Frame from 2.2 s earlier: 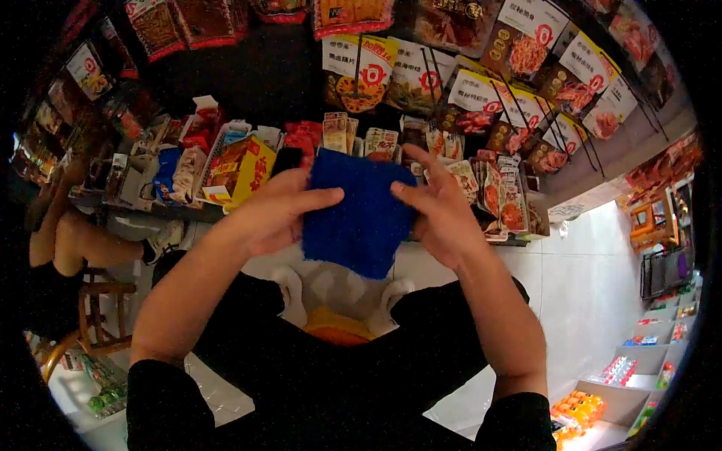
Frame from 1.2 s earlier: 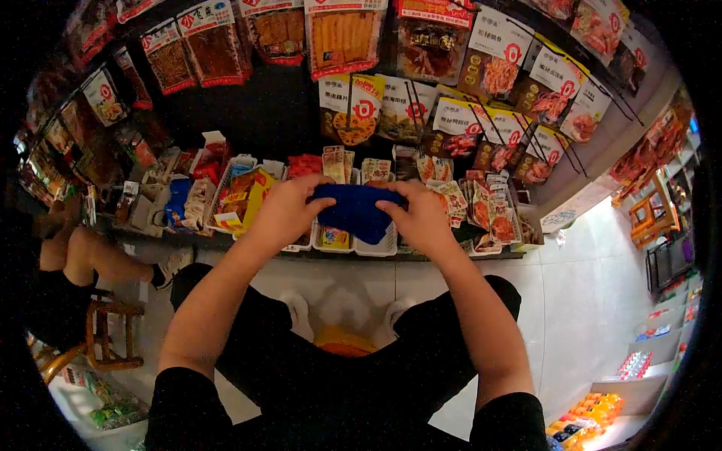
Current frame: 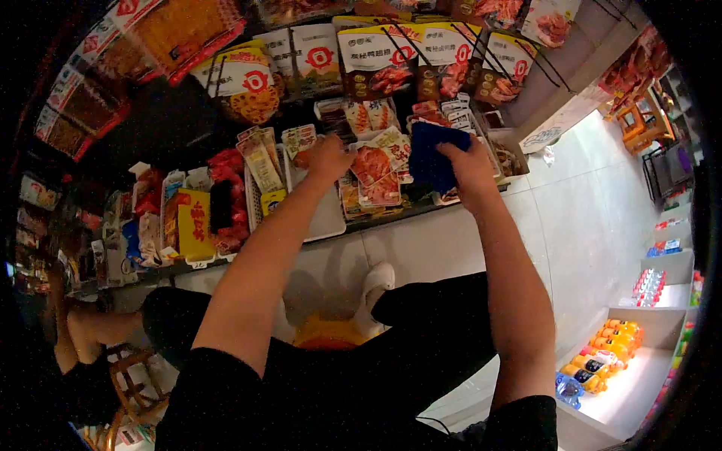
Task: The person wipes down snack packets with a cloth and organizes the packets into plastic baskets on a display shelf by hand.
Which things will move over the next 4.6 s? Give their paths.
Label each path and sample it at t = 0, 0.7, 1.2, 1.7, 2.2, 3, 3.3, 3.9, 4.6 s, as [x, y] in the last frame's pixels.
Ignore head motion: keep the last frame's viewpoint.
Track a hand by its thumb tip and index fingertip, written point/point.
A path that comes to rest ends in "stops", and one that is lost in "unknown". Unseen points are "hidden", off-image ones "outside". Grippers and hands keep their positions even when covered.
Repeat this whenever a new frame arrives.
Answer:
blue cleaning cloth: [434, 156] [432, 152] [315, 179] [227, 249] [214, 269] [240, 271] [231, 304] [257, 268] [226, 232]
white and red konjac snack packet: [378, 159] [378, 155] [287, 184] [204, 236] [194, 258] [242, 340] [235, 359] [259, 327] [230, 227]
left hand: [353, 154]/[333, 146] [369, 146]/[364, 145] [278, 172]/[309, 162] [202, 243]/[249, 222] [197, 265]/[236, 247] [205, 287]/[252, 265] [186, 299]/[228, 273] [223, 251]/[254, 238] [208, 189]/[245, 187]
right hand: [442, 144]/[445, 138] [439, 140]/[445, 132] [314, 208]/[318, 168] [231, 270]/[220, 231] [219, 288]/[206, 255] [237, 285]/[233, 251] [223, 311]/[212, 276] [238, 293]/[236, 253] [224, 254]/[212, 224]

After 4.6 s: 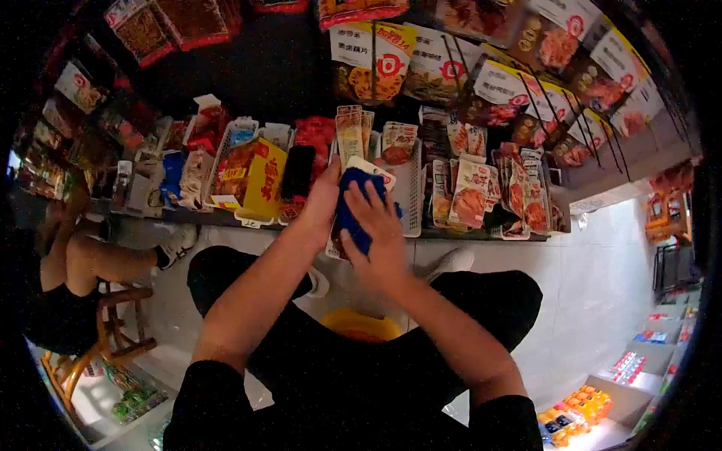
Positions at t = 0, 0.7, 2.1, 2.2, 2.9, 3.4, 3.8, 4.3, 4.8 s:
blue cleaning cloth: [361, 207] [361, 182] [350, 210] [350, 204] [357, 207] [349, 215] [349, 224] [387, 195] [368, 210]
white and red konjac snack packet: [359, 203] [349, 207] [351, 194] [349, 199] [352, 198] [345, 184] [339, 183] [362, 188] [351, 195]
left hand: [336, 154]/[373, 166] [336, 155]/[363, 171] [321, 167]/[355, 177] [321, 169]/[356, 175] [322, 181]/[349, 175] [326, 172]/[353, 173] [324, 172]/[349, 175] [344, 170]/[376, 180] [338, 180]/[367, 187]
right hand: [348, 230]/[347, 194] [357, 200]/[355, 165] [339, 234]/[337, 198] [345, 221]/[345, 187] [347, 217]/[352, 184] [345, 229]/[340, 197] [346, 244]/[343, 215] [373, 217]/[380, 181] [356, 230]/[366, 197]

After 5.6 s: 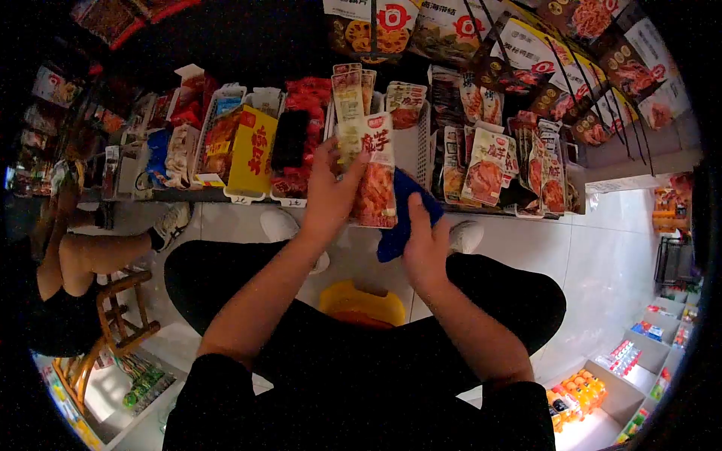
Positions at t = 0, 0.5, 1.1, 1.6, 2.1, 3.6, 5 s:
blue cleaning cloth: [407, 213] [360, 209] [359, 215] [380, 193] [385, 240] [391, 173] [357, 220]
white and red konjac snack packet: [368, 169] [356, 166] [371, 175] [371, 195] [349, 175] [363, 202] [355, 186]
left hand: [359, 155]/[347, 142] [312, 154]/[366, 142] [331, 167]/[374, 153] [326, 185]/[368, 171] [316, 150]/[367, 143] [336, 164]/[374, 161] [335, 158]/[363, 156]
right hand: [410, 194]/[402, 188] [344, 246]/[338, 204] [340, 242]/[337, 200] [358, 214]/[360, 176] [381, 248]/[386, 203] [383, 194]/[381, 159] [342, 244]/[350, 203]

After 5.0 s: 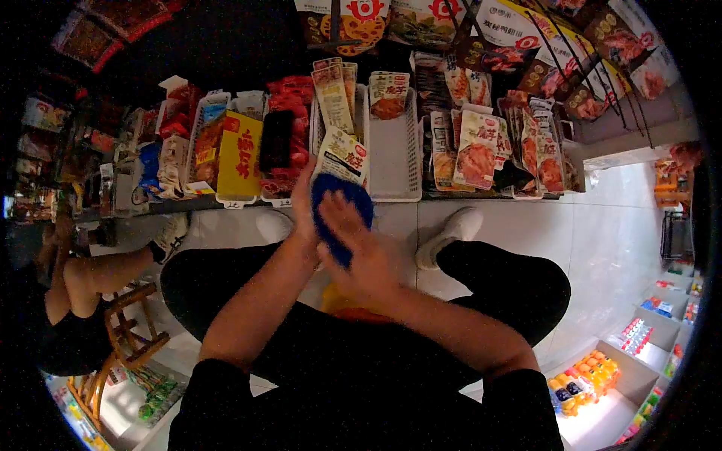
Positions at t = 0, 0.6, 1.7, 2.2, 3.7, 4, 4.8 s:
blue cleaning cloth: [341, 214] [358, 194] [381, 172] [337, 222] [371, 246] [431, 213] [456, 148]
white and red konjac snack packet: [337, 180] [349, 182] [330, 172] [332, 170] [322, 158] [393, 177] [397, 142]
left hand: [313, 154]/[344, 149] [325, 168]/[353, 162] [309, 145]/[348, 132] [300, 152]/[340, 140] [297, 142]/[326, 131] [396, 205]/[385, 133] [386, 155]/[380, 139]
right hand: [328, 240]/[331, 198] [341, 218]/[349, 179] [395, 175]/[409, 134] [332, 237]/[329, 212] [375, 215]/[370, 213] [401, 171]/[421, 159] [433, 118]/[438, 111]

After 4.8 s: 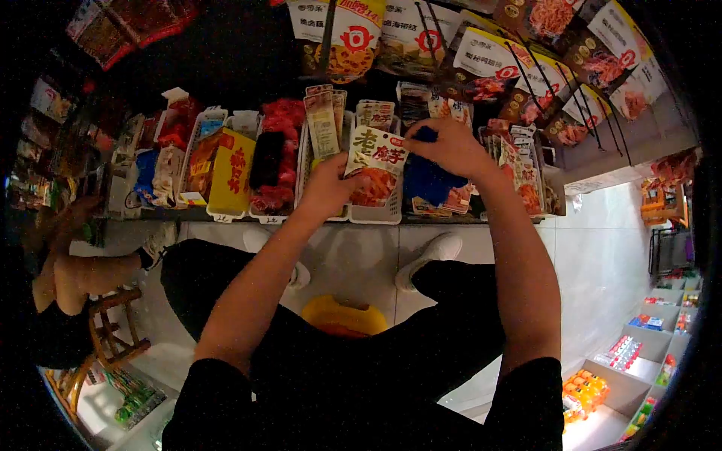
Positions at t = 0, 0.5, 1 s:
blue cleaning cloth: [430, 173] [432, 138] [416, 130]
white and red konjac snack packet: [376, 166] [389, 124] [380, 121]
left hand: [366, 178]/[361, 163] [375, 115]/[370, 96] [363, 115]/[369, 107]
right hand: [409, 145]/[415, 138] [419, 113]/[420, 101] [404, 110]/[404, 98]

